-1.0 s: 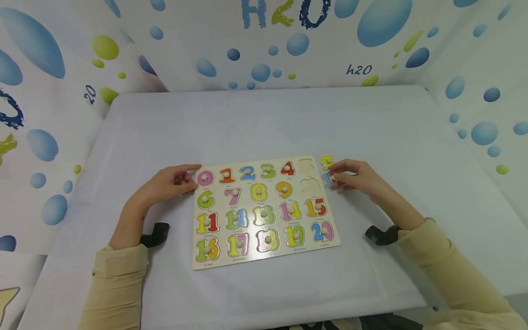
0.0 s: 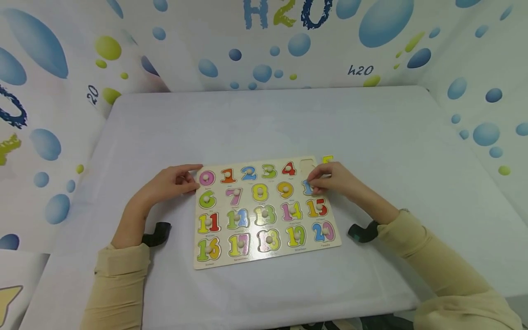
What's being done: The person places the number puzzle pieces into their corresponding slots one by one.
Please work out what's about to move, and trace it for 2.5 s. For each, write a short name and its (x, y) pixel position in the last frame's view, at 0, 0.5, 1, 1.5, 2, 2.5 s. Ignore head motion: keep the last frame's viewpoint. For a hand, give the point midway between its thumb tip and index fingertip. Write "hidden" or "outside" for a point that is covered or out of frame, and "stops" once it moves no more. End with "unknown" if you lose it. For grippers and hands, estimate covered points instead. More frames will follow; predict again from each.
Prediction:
yellow number 5 puzzle piece: (328, 160) (328, 160) (328, 162) (326, 161) (305, 165) hidden
right hand: (304, 182) (301, 184) (322, 157) (322, 157) (300, 160) unknown

